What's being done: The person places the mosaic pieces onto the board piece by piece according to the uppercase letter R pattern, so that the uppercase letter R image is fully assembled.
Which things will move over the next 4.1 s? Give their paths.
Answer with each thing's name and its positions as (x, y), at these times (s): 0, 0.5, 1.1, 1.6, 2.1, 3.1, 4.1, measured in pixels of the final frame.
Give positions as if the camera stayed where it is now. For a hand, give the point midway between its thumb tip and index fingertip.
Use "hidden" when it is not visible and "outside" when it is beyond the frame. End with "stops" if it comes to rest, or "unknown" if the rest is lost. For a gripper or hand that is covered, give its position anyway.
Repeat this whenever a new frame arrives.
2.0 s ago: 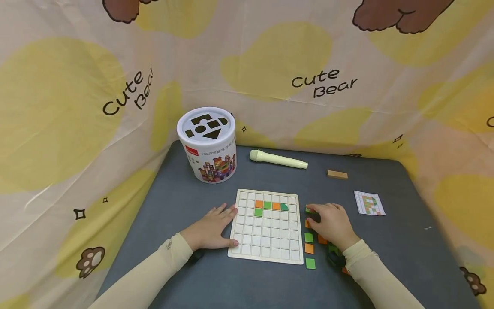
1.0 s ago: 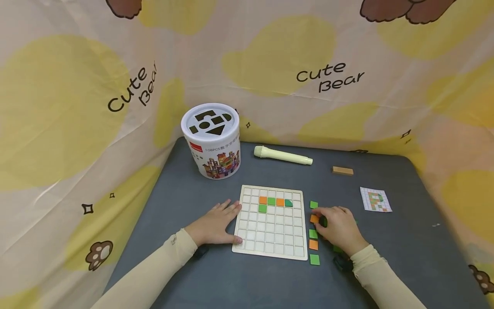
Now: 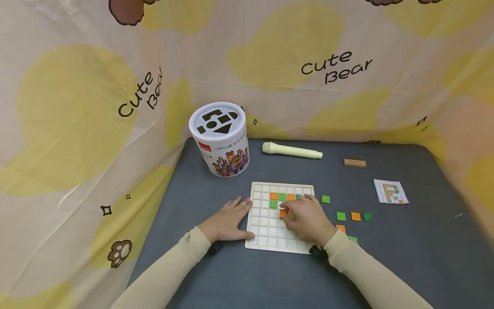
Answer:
orange square tile: (283, 214) (275, 213) stops
right hand: (281, 214) (271, 214) (269, 214) (270, 215) (294, 212) (339, 219) (330, 215)

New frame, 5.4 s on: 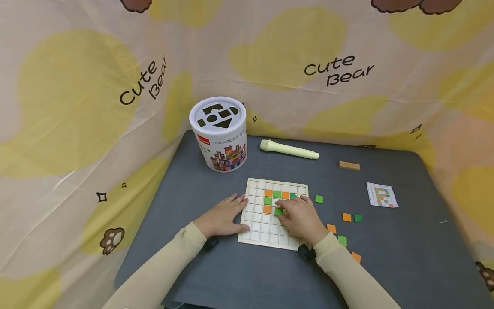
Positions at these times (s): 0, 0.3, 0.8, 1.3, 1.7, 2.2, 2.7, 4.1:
orange square tile: (347, 217) (347, 217) (347, 217) (347, 217) (347, 217) (347, 217) (347, 217) (302, 213)
right hand: (275, 212) (272, 211) (272, 211) (280, 208) (318, 198) (342, 210) (343, 218) (297, 214)

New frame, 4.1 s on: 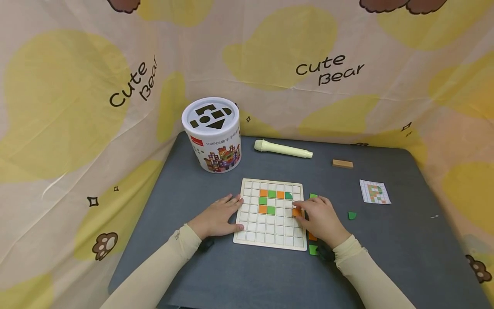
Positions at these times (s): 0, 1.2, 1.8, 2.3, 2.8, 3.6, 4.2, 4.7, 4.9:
orange square tile: (296, 212) (280, 211) stops
right hand: (292, 213) (276, 212) (276, 211) (299, 207) (328, 208) (344, 214) (348, 215) (344, 214) (341, 213)

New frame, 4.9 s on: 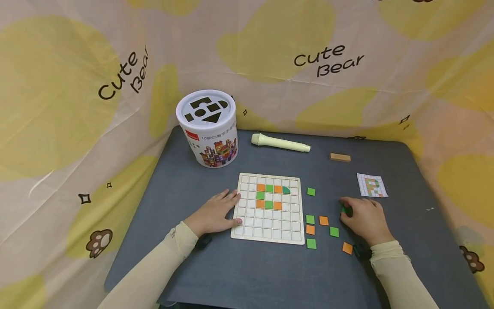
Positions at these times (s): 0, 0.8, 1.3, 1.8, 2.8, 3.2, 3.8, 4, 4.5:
dark green quarter-circle tile: (343, 209) (296, 206) (287, 206) stops
light green square tile: (311, 191) (311, 191) (311, 191) (311, 191) (311, 191) (311, 191) (310, 191) (310, 192) (299, 195)
right hand: (339, 208) (289, 206) (279, 207) (279, 206) (316, 198) (324, 199) (310, 192) (309, 192) (297, 195)

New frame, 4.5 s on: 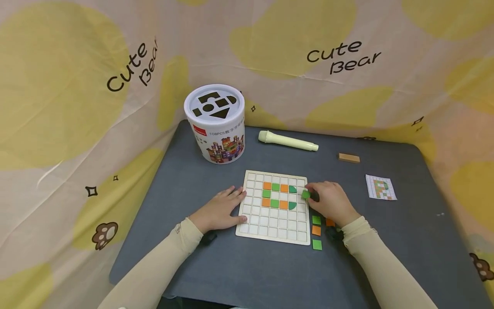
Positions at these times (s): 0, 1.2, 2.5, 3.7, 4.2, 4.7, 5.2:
light green square tile: (306, 195) (292, 197) stops
light green square tile: (316, 220) (316, 220) (316, 220) (313, 220) (306, 220) (290, 219) (270, 215)
right hand: (304, 195) (291, 198) (313, 218) (311, 220) (303, 221) (286, 220) (267, 216)

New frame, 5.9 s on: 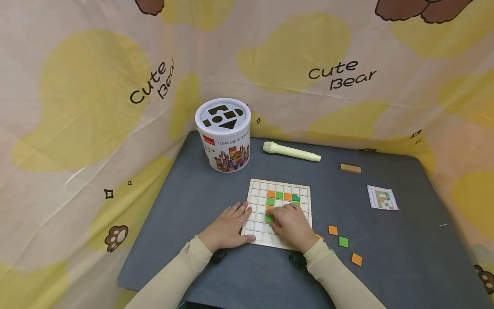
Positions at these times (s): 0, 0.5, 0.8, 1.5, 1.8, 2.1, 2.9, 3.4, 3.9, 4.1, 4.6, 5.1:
orange square tile: (333, 230) (333, 230) (333, 230) (333, 230) (333, 230) (333, 230) (333, 230) (333, 229) (332, 230) (330, 229) (312, 224) (291, 221)
right hand: (266, 219) (265, 219) (269, 218) (300, 222) (318, 226) (326, 229) (330, 230) (330, 230) (329, 230) (326, 229) (307, 224) (286, 220)

